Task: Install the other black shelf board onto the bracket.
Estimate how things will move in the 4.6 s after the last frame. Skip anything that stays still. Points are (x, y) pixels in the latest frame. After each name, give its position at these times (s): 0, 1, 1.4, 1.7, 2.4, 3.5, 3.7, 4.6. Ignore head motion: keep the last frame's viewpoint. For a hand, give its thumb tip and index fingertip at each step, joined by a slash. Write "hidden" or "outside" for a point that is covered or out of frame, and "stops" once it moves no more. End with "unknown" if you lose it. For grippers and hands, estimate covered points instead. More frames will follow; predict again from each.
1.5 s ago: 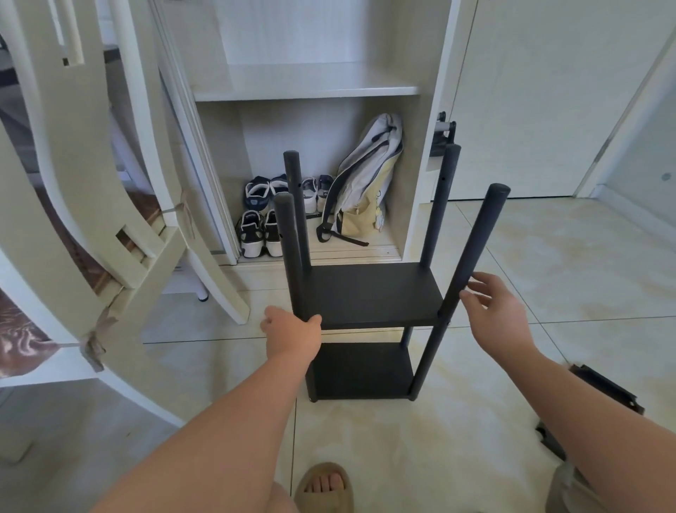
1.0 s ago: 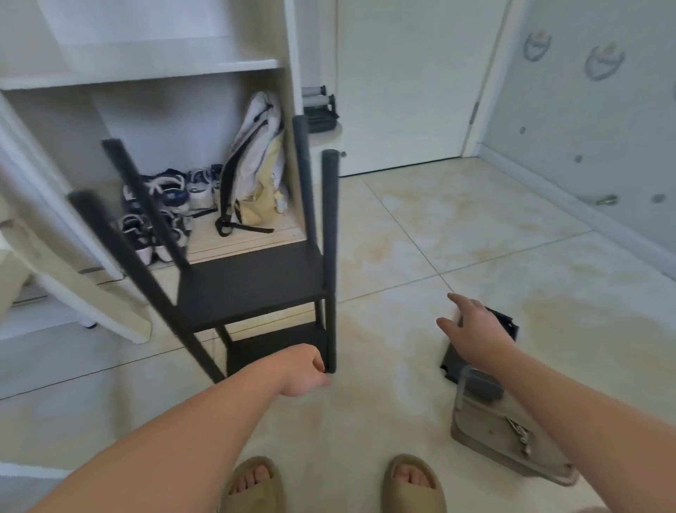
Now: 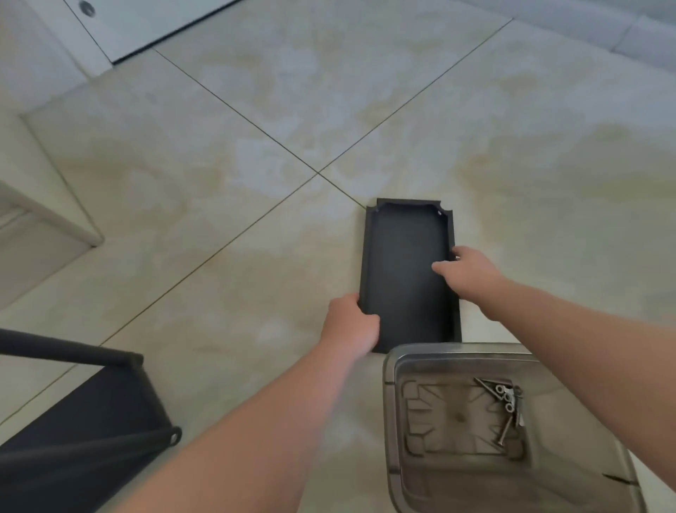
black shelf rack with four poles: (69, 428) (69, 428) (69, 428) (69, 428) (69, 428) (69, 428) (69, 428) outside

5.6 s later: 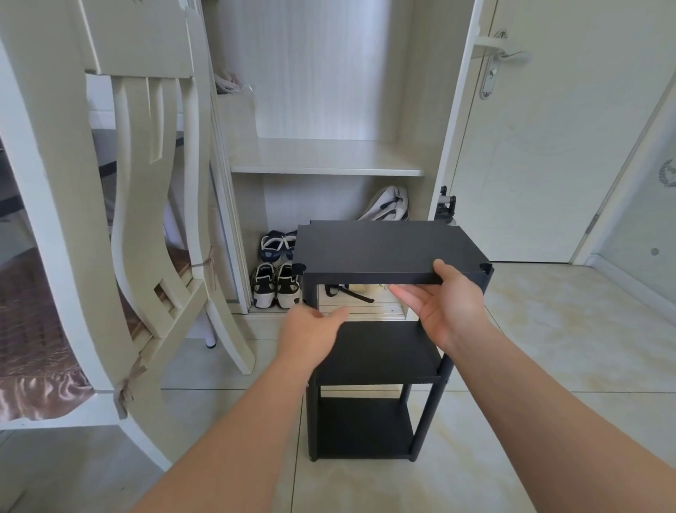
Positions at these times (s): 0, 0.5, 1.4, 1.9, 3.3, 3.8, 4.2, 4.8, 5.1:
black shelf rack with four poles: (375, 356) (375, 356) (375, 356) (375, 356) (409, 386) (395, 391) (383, 377) (376, 375) (376, 378)
black shelf board: (391, 250) (397, 244) (395, 246) (394, 251) (416, 267) (405, 263) (392, 258) (387, 262) (386, 264)
left hand: (344, 307)/(331, 320) (369, 253)/(372, 262) (368, 264)/(370, 272) (367, 270)/(359, 277) (380, 277)/(382, 282) (378, 298)/(388, 291) (362, 290)/(368, 276) (346, 283)/(354, 273) (346, 285)/(352, 265)
right hand: (426, 264)/(421, 265) (432, 257)/(424, 259) (429, 262)/(418, 265) (428, 271)/(423, 271) (465, 297)/(462, 307) (441, 304)/(437, 314) (460, 269)/(455, 286) (428, 285)/(419, 293) (428, 297)/(422, 298)

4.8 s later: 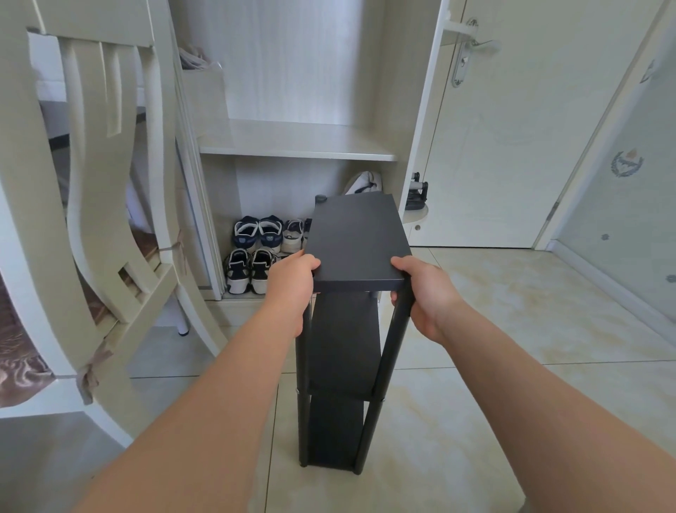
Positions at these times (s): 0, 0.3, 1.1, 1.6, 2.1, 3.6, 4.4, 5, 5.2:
black shelf rack with four poles: (344, 347) (344, 350) (350, 352) (389, 351) (371, 353) (363, 374) (359, 354) stops
black shelf board: (356, 240) (356, 242) (366, 245) (404, 242) (390, 246) (365, 248) (374, 245) (375, 250) (374, 253)
left hand: (316, 260)/(324, 250) (316, 263)/(322, 243) (327, 262)/(316, 276) (383, 280)/(368, 286) (325, 246)/(312, 252) (367, 262)/(319, 249) (352, 258)/(353, 270) (353, 269)/(353, 268) (351, 276)/(351, 274)
right hand: (395, 262)/(387, 270) (395, 274)/(389, 275) (409, 279)/(401, 286) (429, 268)/(427, 280) (463, 253)/(473, 260) (399, 273)/(394, 281) (430, 255)/(420, 273) (426, 267)/(420, 274) (424, 275)/(417, 278)

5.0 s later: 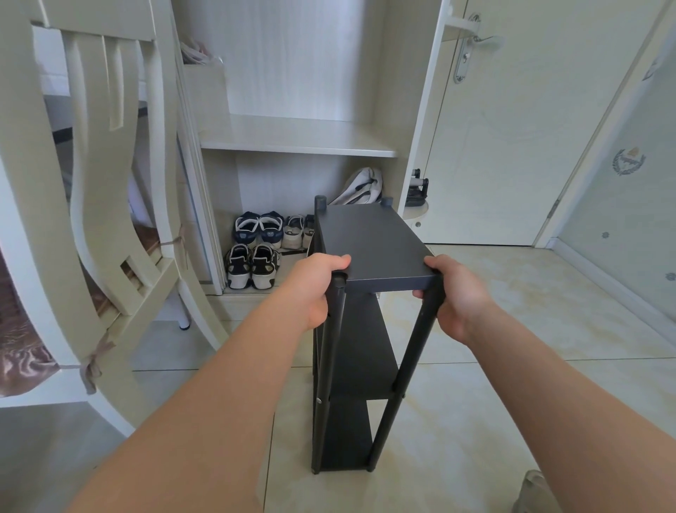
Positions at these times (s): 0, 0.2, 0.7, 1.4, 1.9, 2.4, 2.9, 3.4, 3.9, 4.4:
black shelf board: (374, 244) (373, 247) (374, 248) (374, 248) (370, 252) (368, 256) (370, 257) (369, 262) stops
left hand: (352, 263)/(352, 263) (350, 270)/(351, 269) (349, 273)/(351, 271) (354, 272)/(352, 269) (352, 281)/(350, 279) (345, 277)/(346, 282) (346, 276)/(346, 284) (342, 270)/(339, 283) (342, 273)/(342, 288) (307, 323)/(333, 318)
right hand: (424, 262)/(418, 268) (422, 270)/(416, 272) (425, 271)/(420, 274) (427, 274)/(426, 275) (429, 278)/(432, 281) (426, 282)/(420, 284) (425, 284)/(421, 287) (420, 281)/(420, 287) (423, 285)/(420, 290) (428, 270)/(423, 275)

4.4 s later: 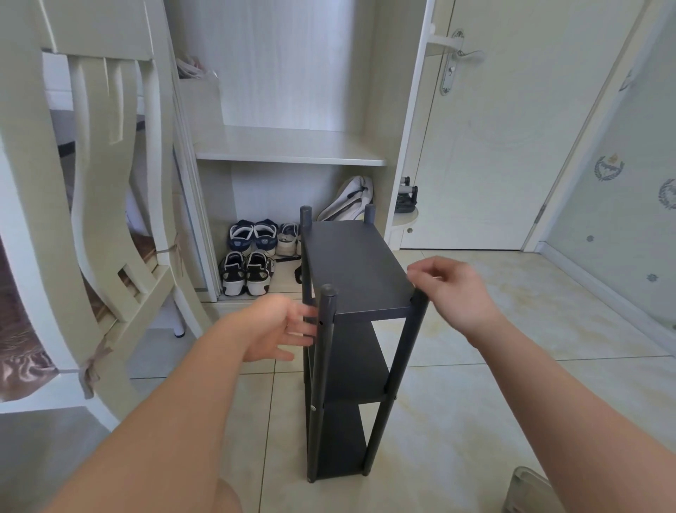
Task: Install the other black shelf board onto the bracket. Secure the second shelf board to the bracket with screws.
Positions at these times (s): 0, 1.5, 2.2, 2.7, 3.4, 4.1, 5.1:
black shelf rack with four poles: (349, 356) (368, 357) (340, 376) (326, 383) stops
black shelf board: (355, 268) (454, 355) (420, 377) (406, 380) stops
left hand: (299, 324)/(323, 320) (441, 397)/(427, 397) (410, 425)/(398, 417) (404, 422)/(393, 411) outside/(501, 512) (516, 510)/(512, 512) (404, 395)/(401, 399)
right hand: (411, 272)/(406, 277) (485, 426)/(480, 421) (456, 420)/(453, 413) (456, 429)/(454, 421) outside outside (441, 425)/(435, 422)

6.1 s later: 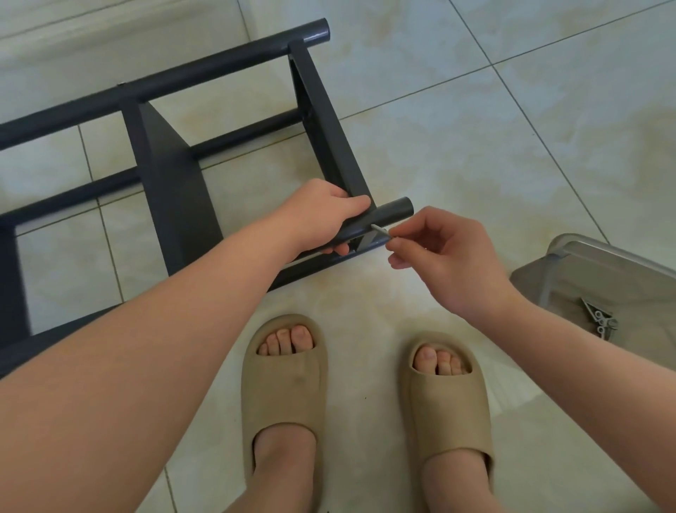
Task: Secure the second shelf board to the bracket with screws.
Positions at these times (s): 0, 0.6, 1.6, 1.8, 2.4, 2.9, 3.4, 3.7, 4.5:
right hand: (396, 244)/(395, 243) (384, 239)/(380, 238) (379, 238)/(381, 241) (380, 239)/(378, 235) (384, 236)/(369, 234) (384, 234)/(366, 232) (384, 249)/(376, 244) (387, 243)/(376, 236) (380, 234)/(370, 230)

